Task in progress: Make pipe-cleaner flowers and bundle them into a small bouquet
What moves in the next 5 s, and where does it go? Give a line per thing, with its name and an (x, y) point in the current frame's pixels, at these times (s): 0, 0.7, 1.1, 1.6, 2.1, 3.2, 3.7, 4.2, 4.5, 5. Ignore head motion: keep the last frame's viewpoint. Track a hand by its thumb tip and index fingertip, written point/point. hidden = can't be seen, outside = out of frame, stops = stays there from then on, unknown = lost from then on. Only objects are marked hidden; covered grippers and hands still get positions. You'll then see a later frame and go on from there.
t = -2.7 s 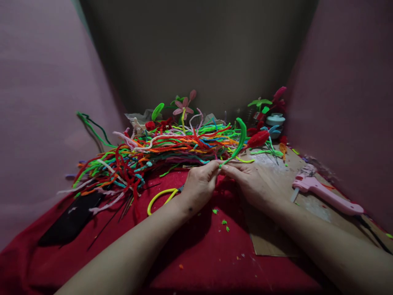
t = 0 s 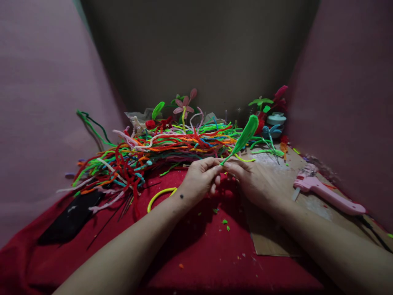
red pipe-cleaner tulip with green leaf: (239, 146) (238, 146) (229, 155) (219, 151) (222, 151) (218, 157) (217, 160) (225, 159) (236, 166) (232, 162)
left hand: (225, 167)/(227, 169) (221, 158)/(220, 167) (228, 171)/(218, 174) (224, 168)/(220, 176) (224, 166)/(223, 171) (227, 173)/(229, 165) (225, 174)/(227, 169) (227, 172)/(226, 169) (229, 175)/(223, 177) (228, 174)/(221, 182)
right hand: (228, 165)/(225, 176) (225, 164)/(223, 173) (219, 180)/(221, 191) (215, 179)/(215, 188) (215, 177)/(215, 192) (213, 187)/(222, 200) (218, 192)/(222, 203) (219, 189)/(221, 199) (218, 188)/(221, 193) (216, 191)/(223, 199)

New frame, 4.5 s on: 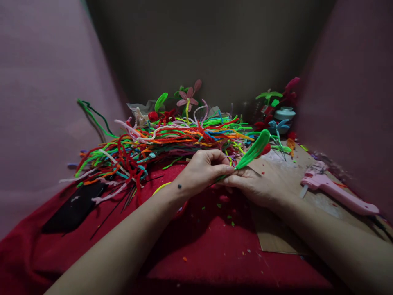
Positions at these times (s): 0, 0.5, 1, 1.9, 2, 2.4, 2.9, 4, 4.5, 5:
red pipe-cleaner tulip with green leaf: (243, 161) (240, 156) (228, 148) (228, 147) (226, 149) (222, 149) (224, 150) (223, 147) (219, 149) (228, 146)
left hand: (236, 170)/(230, 171) (235, 169)/(227, 177) (230, 158)/(223, 170) (235, 165)/(225, 166) (235, 166)/(225, 168) (232, 166)/(221, 170) (232, 166)/(231, 168) (230, 166)/(233, 157) (230, 161)/(228, 170) (232, 161)/(226, 165)
right hand: (224, 182)/(226, 188) (222, 185)/(229, 194) (224, 182)/(229, 191) (222, 180)/(215, 183) (221, 181)/(214, 182) (222, 178)/(219, 190) (223, 183)/(215, 194) (222, 180)/(216, 190) (224, 180)/(212, 194) (225, 179)/(225, 192)

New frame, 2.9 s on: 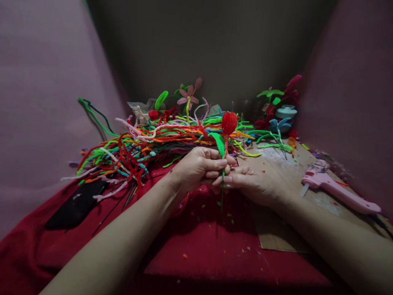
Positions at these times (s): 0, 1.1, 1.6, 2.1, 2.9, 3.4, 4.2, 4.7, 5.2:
red pipe-cleaner tulip with green leaf: (224, 147) (224, 145) (220, 147) (228, 144) (223, 147) (222, 146) (228, 153) stops
red and yellow scissors: hidden hidden hidden hidden hidden hidden (191, 178) (177, 191) (199, 263)
yellow tape roll: hidden hidden (233, 185) (233, 186) (234, 188) (235, 186) (252, 188) (253, 191) hidden
left hand: (233, 164)/(232, 166) (231, 163)/(234, 155) (230, 159)/(228, 168) (232, 159)/(226, 163) (230, 161)/(227, 168) (227, 161)/(231, 164) (198, 172)/(195, 173) (178, 200)/(177, 190) (216, 270)/(225, 239)
right hand: (223, 181)/(216, 192) (222, 178)/(216, 188) (224, 178)/(212, 192) (225, 177)/(225, 190) (224, 179)/(222, 194) (231, 181)/(227, 195) (238, 181)/(235, 193) (240, 183)/(236, 193) (238, 190)/(236, 196)

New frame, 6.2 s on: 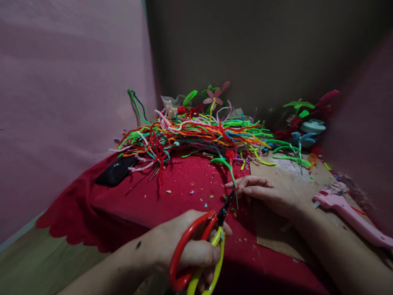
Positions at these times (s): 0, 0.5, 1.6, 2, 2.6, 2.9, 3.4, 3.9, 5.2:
red and yellow scissors: (209, 234) (215, 235) (213, 233) (189, 186) (188, 179) stops
left hand: (219, 259)/(230, 236) (223, 255)/(236, 239) (215, 243)/(208, 251) (189, 188)/(182, 189) (239, 185)/(239, 185) (236, 185)/(235, 188) (223, 184)/(224, 182) (222, 186)/(223, 181) (233, 186)/(234, 192)
right hand: (243, 192)/(239, 195) (242, 195)/(238, 198) (243, 193)/(236, 196) (242, 194)/(239, 198) (243, 194)/(242, 198) (243, 194)/(243, 199) (241, 194)/(239, 199) (243, 191)/(239, 196) (240, 193)/(231, 194)

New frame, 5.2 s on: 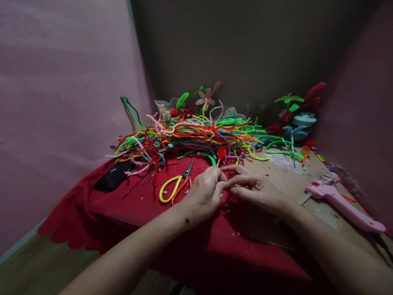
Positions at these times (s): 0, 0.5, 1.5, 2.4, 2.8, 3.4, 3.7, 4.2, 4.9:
red pipe-cleaner tulip with green leaf: (219, 161) (219, 162) (217, 165) (228, 142) (237, 141) (232, 144) (230, 147) (227, 155) (246, 144)
left hand: (224, 183)/(224, 188) (231, 184)/(227, 179) (217, 184)/(211, 175) (245, 167)/(235, 173) (248, 158)/(234, 167) (242, 161)/(236, 165) (231, 150)/(230, 161) (232, 160)/(229, 165) (218, 147)/(216, 132)
right hand: (230, 190)/(222, 190) (233, 188)/(226, 172) (246, 164)/(243, 163) (234, 178)/(230, 181) (238, 176)/(241, 183) (237, 171)/(232, 177) (236, 172)/(234, 178) (240, 171)/(242, 186) (250, 162)/(246, 177)

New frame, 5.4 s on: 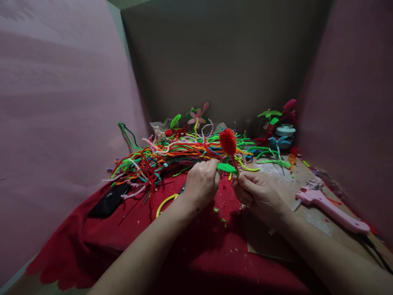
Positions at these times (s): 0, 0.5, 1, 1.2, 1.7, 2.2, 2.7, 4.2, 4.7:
red pipe-cleaner tulip with green leaf: (232, 161) (236, 158) (238, 156) (234, 151) (232, 146) (215, 148) (224, 150) (223, 146) (228, 146)
bunch of blue and red pipe-cleaner flowers: (277, 148) (277, 148) (277, 148) (277, 148) (277, 148) (274, 149) (276, 142) (252, 153) hidden
left hand: (216, 171)/(218, 171) (209, 166)/(211, 172) (241, 172)/(243, 177) (240, 165)/(240, 166) (240, 169)/(243, 171) (227, 165)/(225, 172) (231, 175)/(230, 179) (235, 170)/(232, 179) (238, 175)/(241, 174)
right hand: (238, 176)/(243, 190) (242, 172)/(242, 184) (242, 170)/(238, 181) (241, 177)/(234, 182) (238, 179)/(232, 184) (273, 156)/(274, 156) (277, 154)/(276, 154) (236, 169)/(234, 170) unknown

